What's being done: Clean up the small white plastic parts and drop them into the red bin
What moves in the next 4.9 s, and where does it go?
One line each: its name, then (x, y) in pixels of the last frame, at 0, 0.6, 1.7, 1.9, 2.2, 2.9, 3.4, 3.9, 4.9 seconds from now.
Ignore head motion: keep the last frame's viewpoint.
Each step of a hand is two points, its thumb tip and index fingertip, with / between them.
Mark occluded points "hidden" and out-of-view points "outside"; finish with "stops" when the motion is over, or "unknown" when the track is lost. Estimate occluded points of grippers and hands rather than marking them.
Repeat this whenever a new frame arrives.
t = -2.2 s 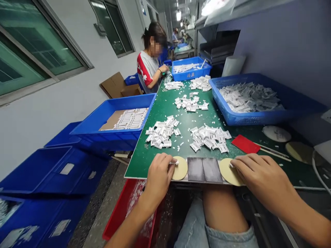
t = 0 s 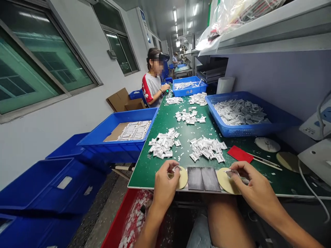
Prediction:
small white plastic part: (175, 169) (176, 177) (185, 168) (188, 166) (179, 178) (168, 191) (172, 172) (177, 172) (188, 152)
small white plastic part: (231, 173) (232, 180) (230, 174) (228, 173) (231, 179) (253, 191) (246, 172) (232, 173) (215, 151)
left hand: (177, 169)/(179, 166) (175, 176)/(180, 174) (188, 168)/(185, 163) (186, 169)/(190, 165) (180, 176)/(179, 175) (168, 191)/(168, 188) (175, 173)/(172, 164) (182, 171)/(179, 169) (195, 157)/(190, 152)
right hand: (233, 172)/(230, 169) (238, 181)/(231, 176) (234, 174)/(227, 169) (232, 175)/(226, 171) (234, 178)/(231, 179) (262, 197)/(251, 187) (246, 175)/(238, 165) (232, 165)/(227, 164) (212, 154)/(210, 153)

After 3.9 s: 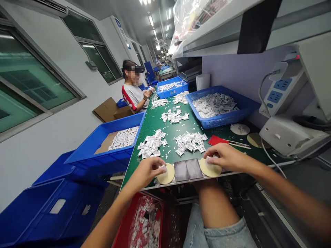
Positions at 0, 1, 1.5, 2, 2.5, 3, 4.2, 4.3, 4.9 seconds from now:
small white plastic part: (162, 167) (171, 149) hidden hidden hidden hidden hidden hidden hidden
small white plastic part: (210, 159) (194, 143) hidden hidden hidden hidden hidden hidden hidden
small white plastic part: hidden hidden hidden hidden (172, 135) (237, 137) (226, 147) stops
left hand: (166, 166)/(165, 165) (177, 152)/(174, 148) (155, 144)/(155, 139) (165, 140)/(167, 141) (170, 138)/(170, 134) unknown
right hand: (209, 152)/(206, 153) (192, 146)/(190, 145) (200, 153)/(196, 149) (213, 148)/(213, 146) (188, 147)/(184, 133) (221, 137)/(228, 139) (218, 147)/(223, 152) stops

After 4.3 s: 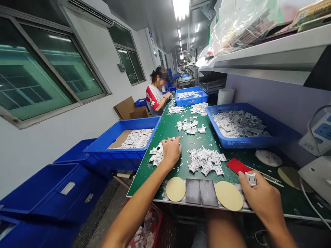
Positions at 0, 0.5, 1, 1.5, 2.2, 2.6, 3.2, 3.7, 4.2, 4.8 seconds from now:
small white plastic part: (251, 178) (254, 178) (253, 178) (253, 180) (253, 182) (252, 182) (268, 191) (257, 186) (291, 178) (230, 187)
small white plastic part: hidden hidden (154, 171) (147, 169) (147, 170) (148, 170) (143, 168) (146, 165) (148, 167) (153, 166)
left hand: (180, 144)/(180, 139) (203, 157)/(209, 149) (150, 163)/(155, 169) (153, 162)/(152, 167) unknown
right hand: (240, 175)/(246, 182) (241, 175)/(249, 182) (241, 175)/(247, 180) (241, 175)/(249, 185) (240, 177)/(248, 185) (237, 177)/(246, 183) (245, 181)/(250, 169) (245, 186)/(245, 178) (273, 171)/(268, 156) (230, 189)/(225, 183)

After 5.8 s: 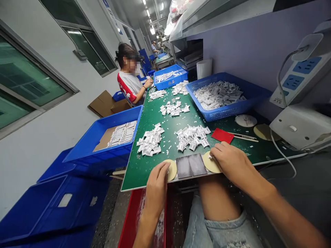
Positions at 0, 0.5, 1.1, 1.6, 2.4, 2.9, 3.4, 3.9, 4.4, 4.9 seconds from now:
small white plastic part: (211, 156) (212, 160) (214, 162) (212, 154) (215, 152) (215, 159) (214, 163) (213, 159) (212, 156) (229, 151)
small white plastic part: (168, 169) (165, 169) (166, 170) (168, 163) (164, 160) (169, 168) (166, 172) (167, 168) (167, 166) (151, 172)
left hand: (165, 174)/(169, 164) (167, 169)/(168, 163) (166, 169)/(168, 166) (167, 169)/(169, 166) (163, 162)/(161, 160) (169, 168)/(169, 167) (167, 169)/(168, 168) (165, 170)/(167, 170) (162, 174)/(166, 173) (151, 174)/(151, 169)
right hand: (214, 155)/(216, 160) (213, 156)/(216, 160) (215, 158)/(217, 161) (215, 157)/(217, 160) (214, 152)/(211, 148) (217, 158)/(217, 159) (217, 157)/(219, 161) (217, 158)/(218, 162) (219, 160)/(219, 164) (231, 151)/(226, 148)

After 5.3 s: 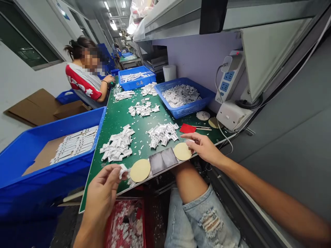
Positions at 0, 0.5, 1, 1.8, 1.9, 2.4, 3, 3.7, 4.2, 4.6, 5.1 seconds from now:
small white plastic part: (190, 142) (184, 150) (167, 150) (162, 132) hidden hidden hidden hidden hidden hidden hidden
small white plastic part: (123, 171) (140, 170) (152, 154) (139, 135) hidden hidden hidden hidden hidden hidden hidden
small white plastic part: hidden hidden hidden hidden hidden (128, 151) (176, 144) (183, 146) (183, 152) (184, 151) (185, 140)
small white plastic part: hidden hidden hidden hidden hidden hidden hidden (136, 148) (142, 170) (140, 167) (123, 164)
left hand: (120, 169)/(121, 165) (141, 166)/(141, 164) (158, 158)/(157, 156) (138, 134)/(143, 132) (124, 142)/(127, 139) (128, 155)/(133, 154) (127, 135)/(125, 136) (133, 158)/(136, 152) (140, 171)/(144, 167) (137, 172)/(143, 167) (123, 165)/(126, 158)
right hand: (187, 143)/(183, 138) (184, 144)/(181, 144) (168, 153)/(165, 152) (162, 134)/(159, 130) (161, 135)/(157, 130) (138, 157)/(125, 148) (176, 148)/(172, 145) (185, 149)/(185, 149) (184, 150)/(185, 152) (186, 151)/(187, 154) (185, 143)/(181, 139)

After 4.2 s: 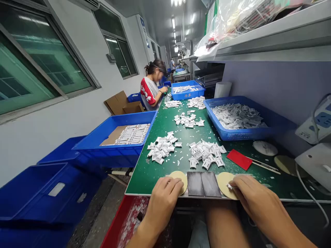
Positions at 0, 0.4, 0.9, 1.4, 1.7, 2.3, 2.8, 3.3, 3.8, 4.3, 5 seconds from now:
small white plastic part: (230, 186) (232, 186) (241, 174) (233, 185) (233, 185) (236, 192) (242, 178) (233, 181) (236, 162) (212, 168) (213, 151)
small white plastic part: (180, 184) (180, 180) (167, 170) (177, 180) (179, 181) (179, 199) (169, 173) (179, 174) (174, 165) (192, 170) (192, 154)
left hand: (179, 185)/(183, 182) (177, 185)/(182, 181) (168, 172)/(170, 165) (177, 183)/(178, 182) (177, 184)/(178, 185) (175, 194)/(174, 193) (168, 176)/(166, 169) (182, 176)/(179, 173) (181, 175)/(178, 172) (200, 178)/(197, 172) (198, 158)/(193, 151)
right hand: (232, 184)/(232, 187) (235, 186)/(236, 191) (242, 179)/(235, 171) (237, 186)/(236, 189) (241, 188)/(239, 192) (244, 192)/(240, 194) (247, 184)/(241, 173) (233, 181)/(227, 177) (230, 173)/(228, 171) (208, 173)/(206, 171) (210, 151)/(207, 143)

